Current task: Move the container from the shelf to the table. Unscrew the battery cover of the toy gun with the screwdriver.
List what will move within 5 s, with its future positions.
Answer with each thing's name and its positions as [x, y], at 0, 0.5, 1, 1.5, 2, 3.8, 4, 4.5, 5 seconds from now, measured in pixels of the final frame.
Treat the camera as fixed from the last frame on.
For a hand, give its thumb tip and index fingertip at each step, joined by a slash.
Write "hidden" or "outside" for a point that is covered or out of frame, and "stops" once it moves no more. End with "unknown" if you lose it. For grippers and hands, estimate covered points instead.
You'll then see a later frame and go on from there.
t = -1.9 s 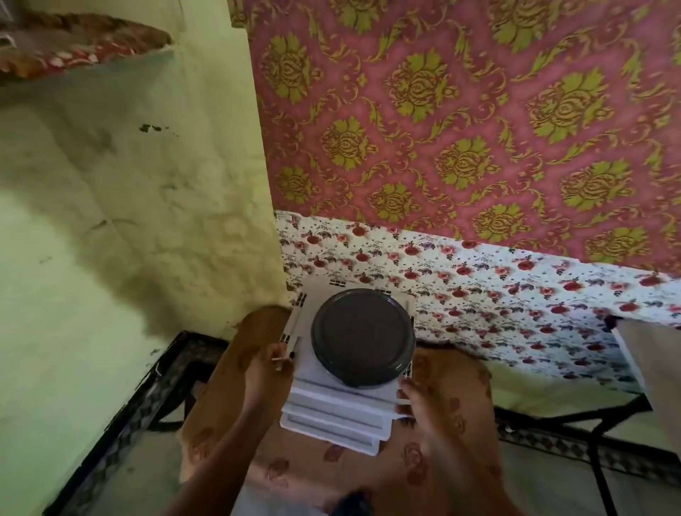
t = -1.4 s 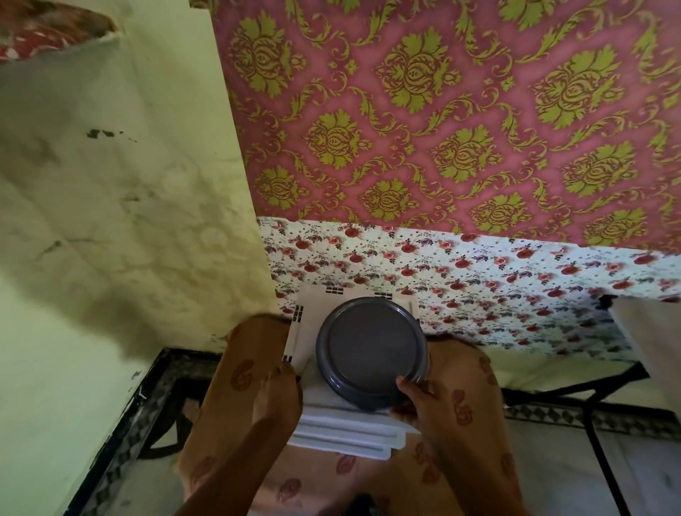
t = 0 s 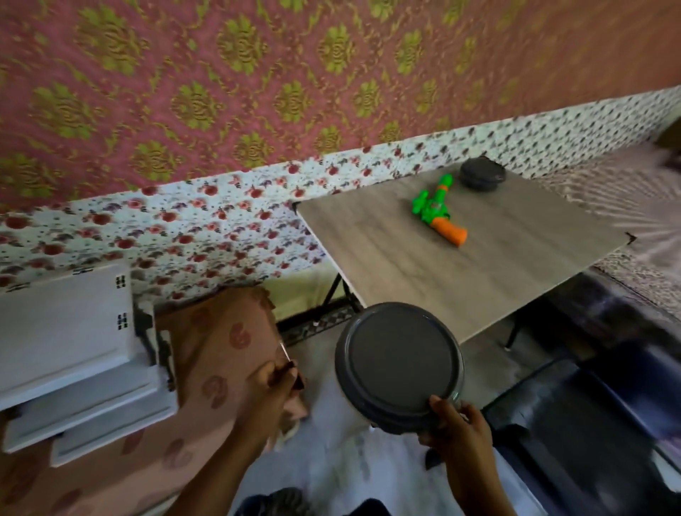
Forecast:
large round dark lidded container: [399, 366] [452, 314] [462, 238] [461, 206] [505, 193] [516, 199] stops
small black-handled screwdriver: [293, 368] [359, 309] [389, 256] [408, 225] [476, 206] [449, 228] [456, 229] [482, 223] [488, 209]
left hand: [292, 372]/[298, 377] [360, 313]/[365, 312] [390, 259]/[394, 255] [410, 226]/[411, 225] [472, 207]/[478, 204] [454, 230]/[447, 229] [460, 229]/[457, 228] [483, 228]/[488, 224] [466, 231]/[478, 225]
right hand: [429, 399]/[440, 408] [479, 341]/[488, 344] [486, 255]/[492, 260] [487, 213]/[492, 214] [535, 194]/[539, 195] [473, 226]/[475, 222] [475, 225]/[476, 224] [488, 216]/[481, 233] [489, 207]/[488, 215]

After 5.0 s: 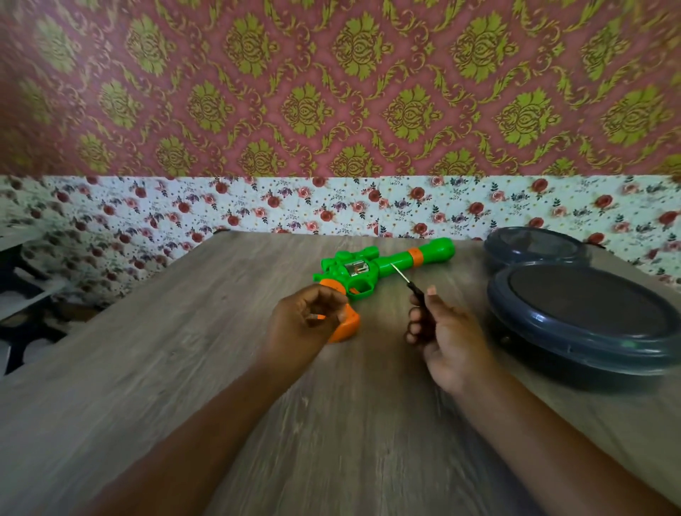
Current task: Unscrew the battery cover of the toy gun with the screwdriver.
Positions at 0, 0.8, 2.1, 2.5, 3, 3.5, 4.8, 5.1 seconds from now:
small black-handled screwdriver: [413, 287] [440, 292] [371, 312] [368, 315] [370, 318] [371, 315] [377, 318] [377, 314]
green and orange toy gun: [355, 272] [358, 262] [359, 261] [359, 262] [370, 263] [363, 263] [366, 263] [370, 263]
left hand: [339, 316]/[345, 303] [343, 304]/[328, 314] [328, 264]/[332, 267] [325, 275]/[328, 273] [344, 279]/[357, 291] [335, 278]/[353, 290] [336, 278]/[363, 294] [338, 279]/[364, 295]
right hand: [424, 286]/[407, 299] [451, 293]/[450, 294] [376, 307]/[367, 301] [374, 304]/[371, 320] [372, 310]/[378, 310] [372, 319]/[374, 310] [375, 319]/[374, 314] [370, 308]/[373, 306]

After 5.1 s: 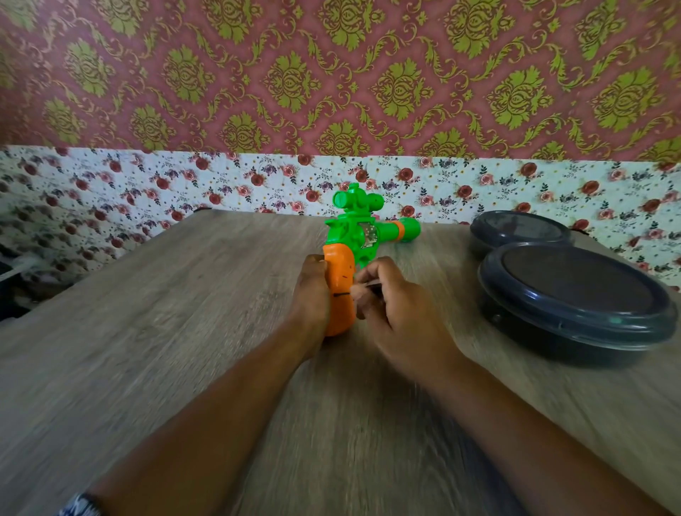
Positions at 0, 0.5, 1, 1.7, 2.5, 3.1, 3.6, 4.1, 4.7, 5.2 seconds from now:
left hand: [320, 255]/[347, 273] [319, 257]/[341, 266] [319, 256]/[345, 275] [328, 260]/[341, 279] [317, 259]/[337, 269] [317, 254]/[335, 269] [315, 257]/[333, 266] [318, 255]/[339, 269] [318, 255]/[338, 272] [318, 256]/[338, 266]
right hand: [351, 284]/[355, 282] [356, 287]/[363, 299] [348, 292]/[353, 292] [350, 293]/[351, 294] [349, 289]/[359, 299] [345, 291]/[347, 292] [350, 286]/[356, 290] [345, 286]/[350, 286] [350, 294]/[346, 289] [349, 292]/[356, 296]

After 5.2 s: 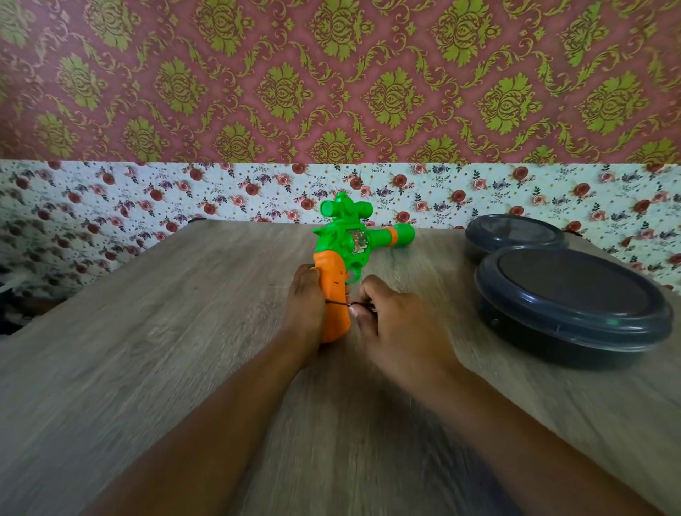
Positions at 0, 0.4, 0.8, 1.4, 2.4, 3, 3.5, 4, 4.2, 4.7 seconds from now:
right hand: [347, 300]/[354, 304] [355, 285]/[357, 307] [348, 299]/[358, 307] [357, 281]/[364, 303] [351, 297]/[358, 304] [353, 294]/[365, 304] [354, 304]/[355, 300] [348, 300]/[356, 304] [352, 302]/[355, 306] [354, 292]/[363, 294]

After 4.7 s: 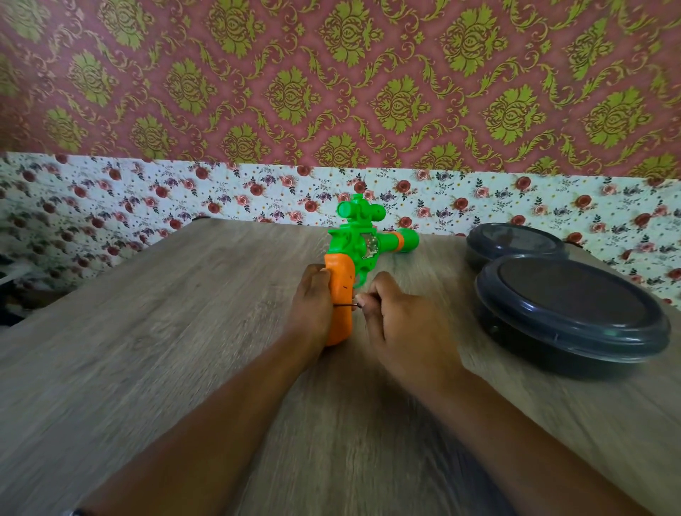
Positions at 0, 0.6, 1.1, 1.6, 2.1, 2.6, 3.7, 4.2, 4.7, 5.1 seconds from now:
right hand: [356, 294]/[365, 297] [355, 294]/[362, 299] [354, 304]/[354, 298] [354, 293]/[356, 291] [346, 293]/[351, 300] [350, 306]/[356, 307] [345, 305]/[348, 300] [347, 305]/[352, 303] [353, 293]/[360, 300] [346, 306]/[347, 302]

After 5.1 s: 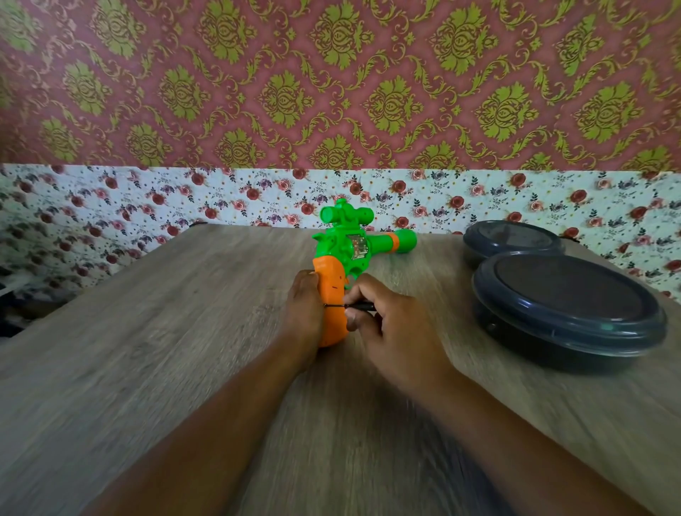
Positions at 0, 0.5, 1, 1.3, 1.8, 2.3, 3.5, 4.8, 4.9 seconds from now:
right hand: [342, 308]/[343, 304] [344, 306]/[349, 304] [351, 294]/[356, 308] [347, 308]/[351, 307] [350, 294]/[355, 304] [345, 296]/[349, 306] [355, 308]/[345, 304] [346, 309]/[348, 309] [344, 311]/[345, 308]

